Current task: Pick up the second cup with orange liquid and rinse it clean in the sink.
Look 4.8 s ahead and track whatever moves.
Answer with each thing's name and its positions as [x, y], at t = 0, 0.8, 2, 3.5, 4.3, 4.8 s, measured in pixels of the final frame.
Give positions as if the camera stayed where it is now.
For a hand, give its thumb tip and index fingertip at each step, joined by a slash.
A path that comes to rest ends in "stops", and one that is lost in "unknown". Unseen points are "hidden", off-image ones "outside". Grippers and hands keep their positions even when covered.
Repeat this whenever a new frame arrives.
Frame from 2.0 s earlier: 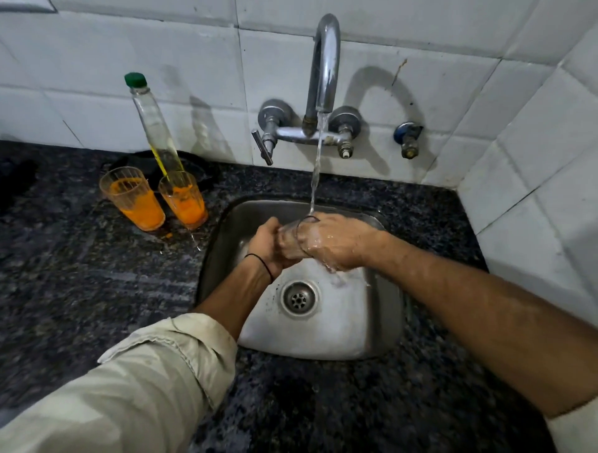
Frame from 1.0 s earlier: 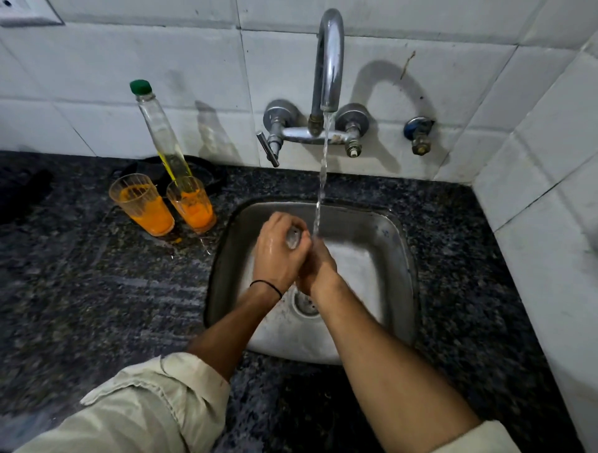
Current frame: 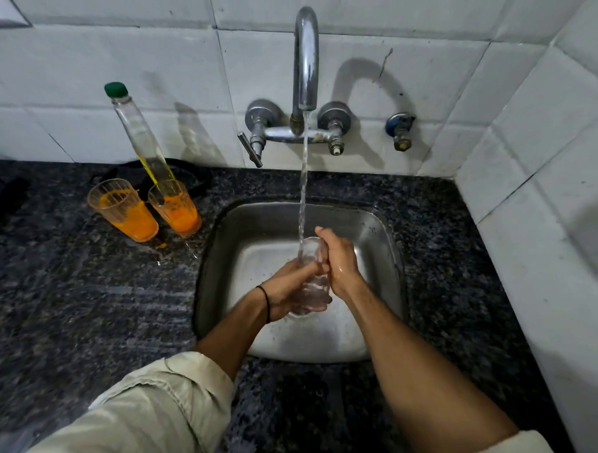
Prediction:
clear drinking glass: [313, 275] [300, 247] [304, 244] [292, 228] [291, 222] [291, 221]
left hand: [329, 267]/[329, 271] [313, 230]/[309, 230] [318, 232]/[314, 228] [301, 251]/[301, 217] [307, 245]/[301, 214] [295, 229]/[286, 210]
right hand: [316, 231]/[319, 254] [282, 208]/[295, 229] [280, 204]/[298, 226] [329, 240]/[293, 238] [325, 237]/[297, 233] [265, 206]/[281, 214]

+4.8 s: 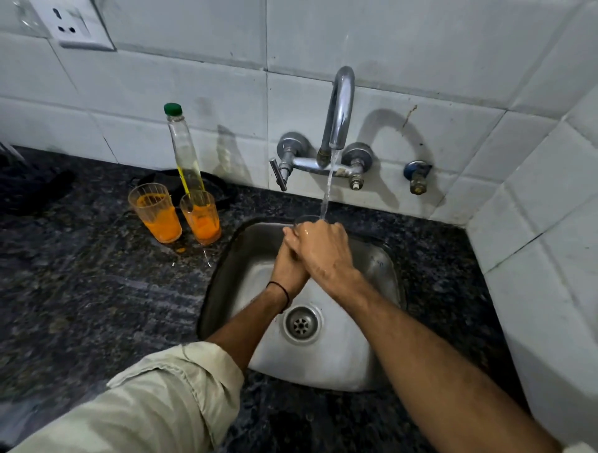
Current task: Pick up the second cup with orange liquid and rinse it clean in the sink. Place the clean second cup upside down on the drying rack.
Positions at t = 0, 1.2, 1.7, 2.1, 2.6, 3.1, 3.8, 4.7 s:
clear drinking glass: [306, 243] [311, 244] [305, 261] [284, 257] [166, 212] [7, 159] outside outside
left hand: [308, 251]/[302, 233] [323, 251]/[312, 220] [323, 259]/[310, 227] [290, 237]/[287, 221] [100, 219]/[115, 219] outside outside outside
right hand: [284, 226]/[297, 235] [331, 243]/[317, 248] [302, 286]/[315, 261] [263, 275]/[285, 253] [126, 226]/[156, 221] outside outside outside

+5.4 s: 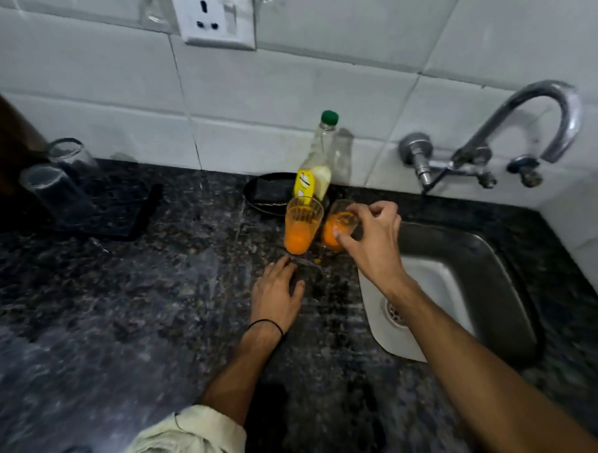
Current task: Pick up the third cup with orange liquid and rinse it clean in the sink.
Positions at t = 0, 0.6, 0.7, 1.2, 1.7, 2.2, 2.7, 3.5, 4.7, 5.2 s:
drinking glass with orange residue: [341, 225] [375, 235] [400, 235] [443, 236] [445, 240] [443, 251] [451, 254] [446, 252] [427, 248] [427, 251]
left hand: [301, 278]/[295, 262] [347, 274]/[340, 259] [382, 255]/[373, 242] [444, 170]/[425, 190] [452, 221]/[474, 243] [456, 237]/[462, 241] [462, 245]/[474, 251] [456, 241]/[471, 246] [427, 243]/[436, 249] [428, 239]/[427, 244]
right hand: [337, 234]/[348, 215] [385, 244]/[390, 243] [413, 245]/[416, 241] [468, 244]/[476, 246] [490, 234]/[490, 241] [473, 216]/[469, 231] [476, 227]/[488, 249] [463, 230]/[486, 247] [467, 267]/[458, 266] [465, 268]/[453, 249]

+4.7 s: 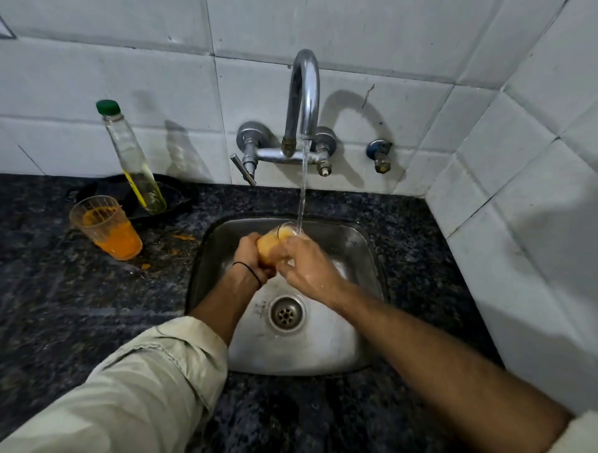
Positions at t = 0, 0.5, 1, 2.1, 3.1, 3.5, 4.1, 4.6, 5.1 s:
drinking glass with orange residue: [278, 244] [280, 246] [285, 249] [283, 249] [279, 251] [283, 256] [283, 249] [282, 247] [285, 260]
left hand: [265, 237]/[271, 243] [264, 233]/[268, 239] [265, 232]/[269, 241] [276, 236]/[290, 239] [274, 240]/[287, 244] [283, 232]/[305, 244] [275, 237]/[294, 243] [266, 234]/[279, 241] [272, 241]/[278, 246]
right hand: [279, 261]/[273, 261] [277, 262]/[267, 242] [287, 276]/[280, 258] [278, 257]/[274, 254] [276, 271]/[272, 265] [295, 268]/[289, 271] [273, 262]/[270, 264] [293, 262]/[273, 256] [295, 275]/[277, 273]

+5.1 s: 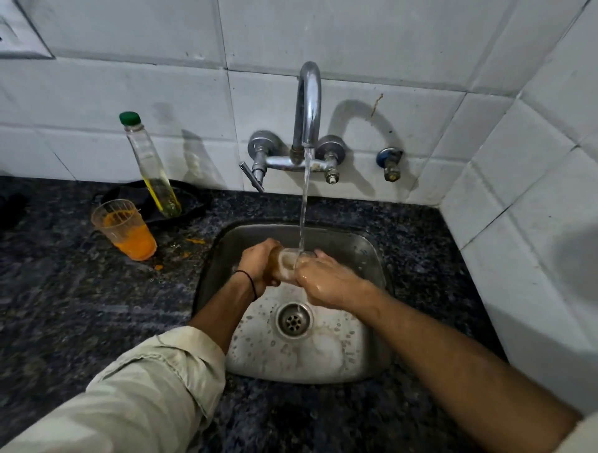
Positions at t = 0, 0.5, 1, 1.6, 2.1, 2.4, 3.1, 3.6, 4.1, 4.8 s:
drinking glass with orange residue: [291, 265] [289, 254] [294, 259] [277, 262] [286, 250] [285, 255] [282, 268] [286, 257] [290, 256] [289, 264]
left hand: [278, 246]/[284, 251] [276, 240]/[281, 245] [284, 244]/[292, 250] [265, 246]/[271, 254] [266, 233]/[273, 237] [283, 222]/[282, 226] [280, 260]/[294, 267] [285, 248]/[299, 251] [287, 247]/[301, 252] [278, 250]/[299, 253]
right hand: [298, 281]/[281, 278] [278, 264]/[272, 257] [311, 271]/[306, 275] [288, 278]/[267, 267] [270, 250]/[267, 247] [298, 242]/[279, 255] [272, 269]/[273, 275] [288, 264]/[277, 262] [293, 267]/[283, 264] [281, 261]/[278, 264]

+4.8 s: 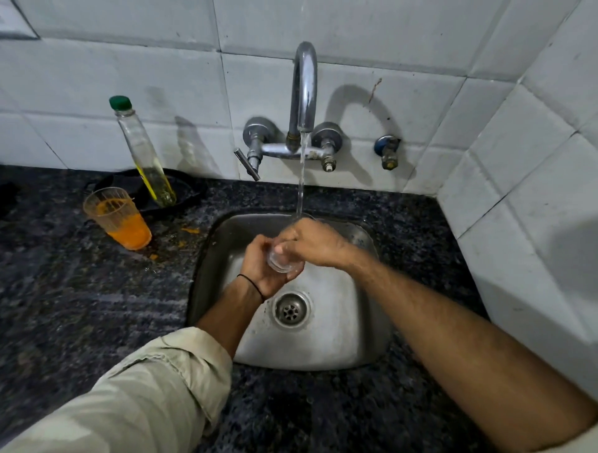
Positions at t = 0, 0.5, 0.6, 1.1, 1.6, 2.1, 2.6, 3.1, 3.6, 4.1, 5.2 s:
drinking glass with orange residue: [285, 252] [283, 241] [279, 243] [289, 248] [282, 242] [275, 247] [285, 278] [287, 277] [285, 266] [286, 260] [289, 252]
left hand: [275, 239]/[295, 242] [270, 231]/[287, 233] [272, 232]/[290, 237] [275, 231]/[284, 235] [269, 233]/[282, 237] [269, 222]/[271, 228] [294, 266]/[303, 270] [303, 271]/[308, 260] [308, 266]/[312, 255] [306, 259]/[309, 252] [299, 250]/[297, 247]
right hand: [278, 249]/[274, 252] [270, 244]/[266, 245] [279, 259]/[272, 261] [271, 251]/[264, 242] [289, 260]/[281, 254] [288, 233]/[281, 244] [269, 243]/[276, 250] [269, 252]/[293, 257] [276, 235]/[291, 250] [273, 228]/[288, 243] [274, 225]/[287, 243]

